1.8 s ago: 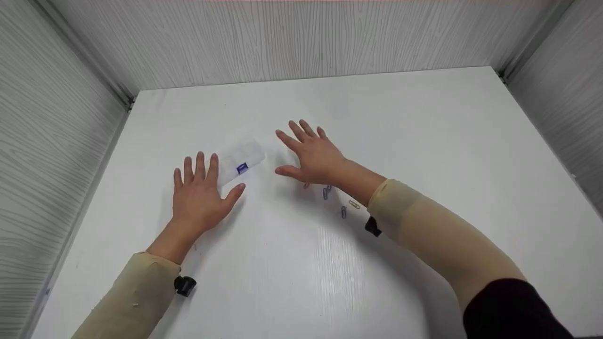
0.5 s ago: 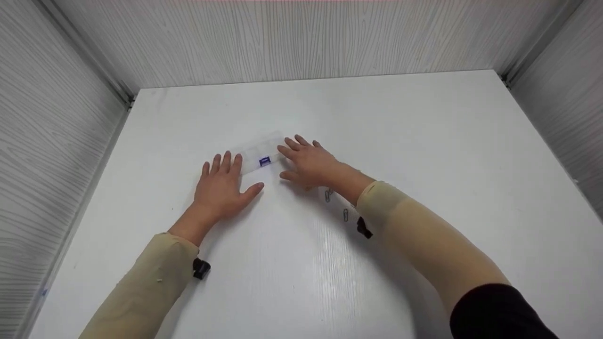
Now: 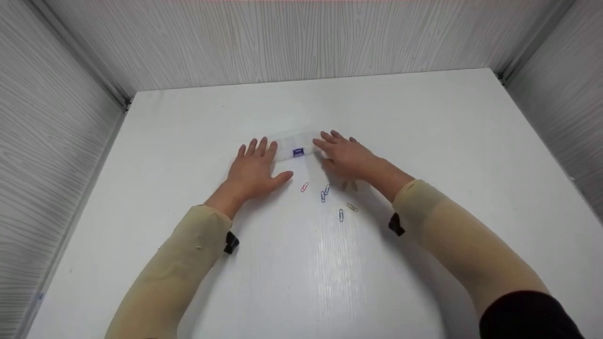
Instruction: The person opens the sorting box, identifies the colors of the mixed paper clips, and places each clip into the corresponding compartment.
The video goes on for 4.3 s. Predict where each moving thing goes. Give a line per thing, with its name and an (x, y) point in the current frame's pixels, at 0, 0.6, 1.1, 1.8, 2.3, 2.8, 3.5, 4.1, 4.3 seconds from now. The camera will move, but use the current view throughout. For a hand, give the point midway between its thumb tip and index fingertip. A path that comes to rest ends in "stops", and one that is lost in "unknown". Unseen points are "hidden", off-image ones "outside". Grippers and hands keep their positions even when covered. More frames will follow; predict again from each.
clear plastic sorting box with blue latch: (296, 144) (324, 141) (332, 142) (333, 142) (333, 142) (333, 142) (340, 141) stops
right hand: (313, 147) (343, 145) (349, 147) (351, 147) (351, 148) (353, 138) stops

